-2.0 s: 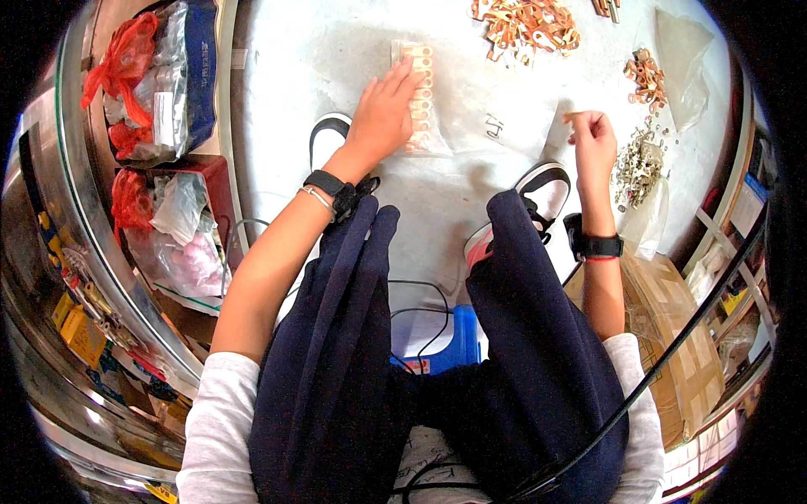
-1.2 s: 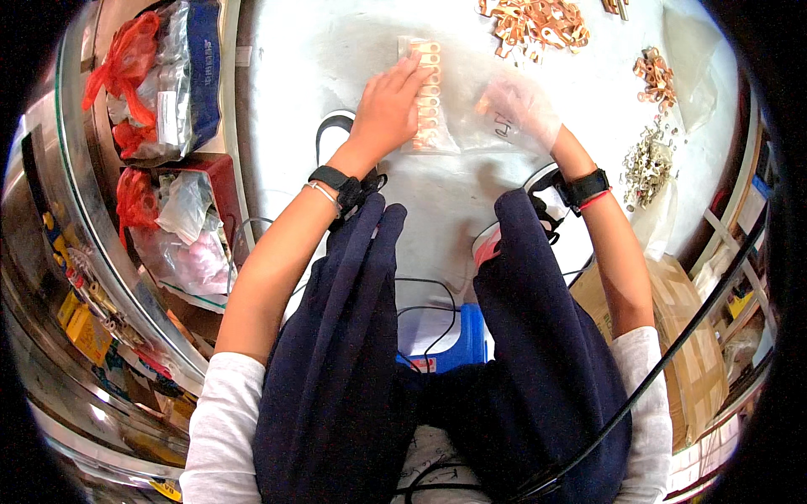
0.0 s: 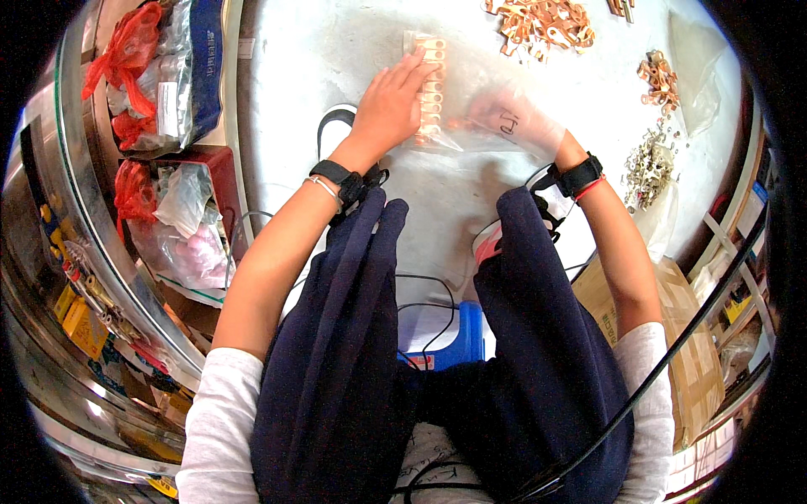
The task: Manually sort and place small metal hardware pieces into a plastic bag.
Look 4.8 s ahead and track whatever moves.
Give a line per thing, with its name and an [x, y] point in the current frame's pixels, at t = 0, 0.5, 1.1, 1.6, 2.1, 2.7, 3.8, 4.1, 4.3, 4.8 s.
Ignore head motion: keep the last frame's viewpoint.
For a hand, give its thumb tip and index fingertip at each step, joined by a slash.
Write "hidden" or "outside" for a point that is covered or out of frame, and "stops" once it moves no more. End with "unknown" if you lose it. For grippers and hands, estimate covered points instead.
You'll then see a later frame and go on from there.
right hand: [481, 123]/[475, 118] [474, 124]/[476, 116] [474, 119]/[472, 112] [474, 126]/[471, 114] [464, 122]/[465, 105] [470, 126]/[462, 112] [483, 128]/[461, 113] [478, 129]/[460, 114] [481, 137]/[459, 120] [490, 114]/[461, 105]

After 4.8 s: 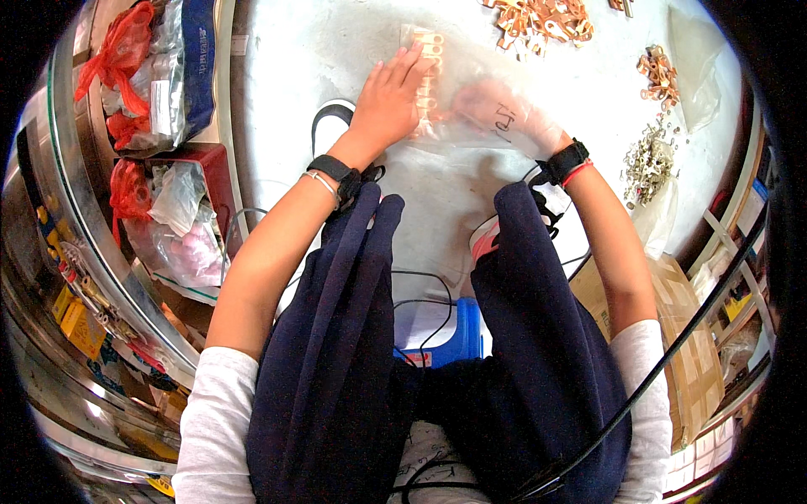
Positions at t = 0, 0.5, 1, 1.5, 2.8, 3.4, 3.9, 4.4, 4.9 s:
left hand: [413, 91]/[429, 61] [424, 94]/[431, 61] [422, 96]/[430, 61] [439, 104]/[419, 45] [390, 86]/[394, 79] [402, 103]/[396, 98] stops
right hand: [487, 108]/[458, 99] [459, 97]/[458, 94] [447, 106]/[449, 95] [454, 115]/[437, 110] [445, 127]/[446, 119] [444, 133]/[426, 124] [452, 137]/[429, 128] [461, 140]/[432, 128] [464, 142]/[436, 123]

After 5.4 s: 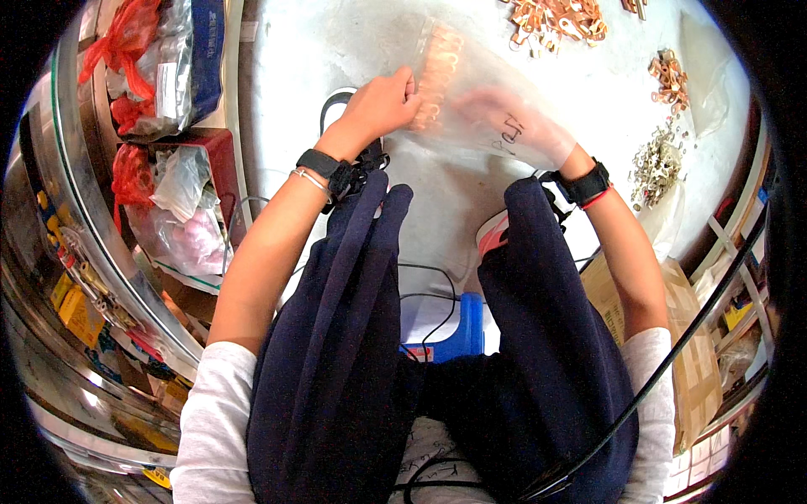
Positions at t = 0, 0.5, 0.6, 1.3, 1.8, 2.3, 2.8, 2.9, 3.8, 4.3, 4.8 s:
left hand: [415, 95]/[406, 89] [415, 96]/[405, 91] [415, 96]/[406, 90] [416, 96]/[406, 91] [416, 97]/[406, 91] [411, 93]/[408, 88] [403, 91]/[407, 93] [404, 91]/[407, 91] [430, 129]/[407, 95] stops
right hand: [484, 119]/[460, 102] [492, 133]/[474, 114] [481, 137]/[459, 121] [465, 130]/[443, 120] [466, 131]/[454, 122] [459, 130]/[452, 124] [452, 133]/[442, 131] [446, 135]/[435, 133] [514, 132]/[494, 121] [577, 52]/[582, 27] [539, 50]/[529, 36]

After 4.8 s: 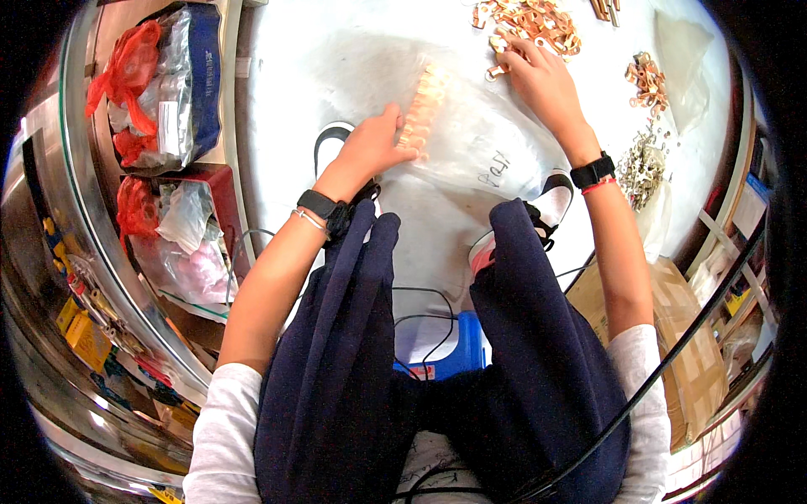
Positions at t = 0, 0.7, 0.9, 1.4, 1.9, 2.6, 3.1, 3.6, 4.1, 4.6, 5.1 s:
copper cable lug: hidden [564, 102] [572, 154] [510, 169] [459, 151] hidden hidden hidden hidden hidden hidden
left hand: [416, 154]/[394, 126] [417, 152]/[394, 126] [416, 153]/[393, 127] [400, 149]/[394, 128] [398, 148]/[395, 127] [404, 149]/[397, 126] [406, 149]/[396, 126] [410, 153]/[396, 126] [417, 148]/[397, 123] stops
right hand: [517, 71]/[507, 58] [567, 113]/[559, 90] [568, 162]/[561, 143] [507, 175]/[505, 165] [467, 164]/[457, 149] [452, 156]/[438, 139] [439, 147]/[436, 137] [433, 147]/[435, 138] [517, 183]/[502, 166] [508, 85]/[500, 64] [534, 81]/[538, 70]

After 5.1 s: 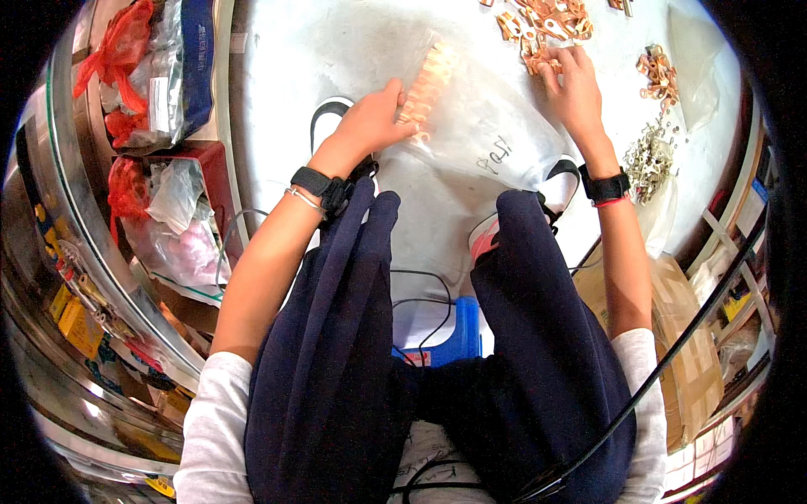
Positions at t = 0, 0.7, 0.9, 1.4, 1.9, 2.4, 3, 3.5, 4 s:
copper cable lug: [551, 64] [571, 83] [567, 97] hidden hidden hidden hidden hidden hidden
copper cable lug: hidden hidden hidden hidden hidden hidden hidden [570, 66] [579, 94]
right hand: [543, 63]/[547, 52] [575, 91]/[564, 86] [567, 99]/[557, 90] [551, 66]/[558, 44] [551, 62]/[566, 53] [567, 56]/[566, 53] [566, 65]/[558, 46] [563, 72]/[568, 63] [581, 101]/[594, 104]

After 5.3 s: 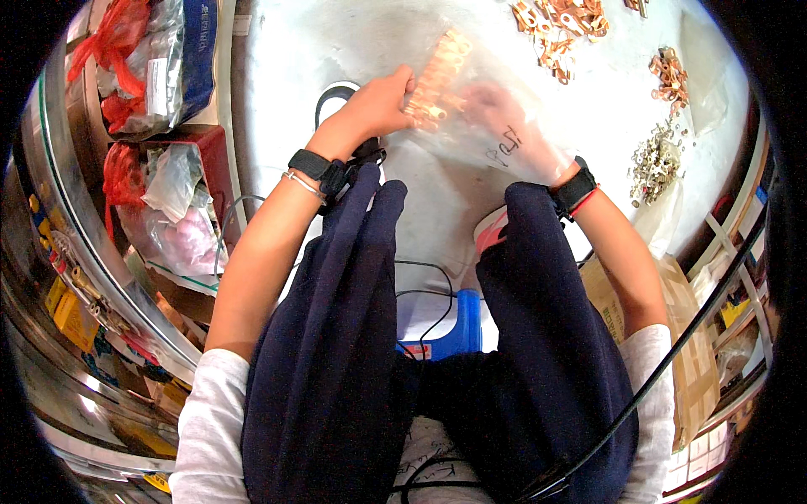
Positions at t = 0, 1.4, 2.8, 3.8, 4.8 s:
right hand: [463, 105]/[456, 100] [450, 119]/[455, 109] [441, 111]/[441, 87] [442, 111]/[440, 95] [442, 119]/[442, 103]

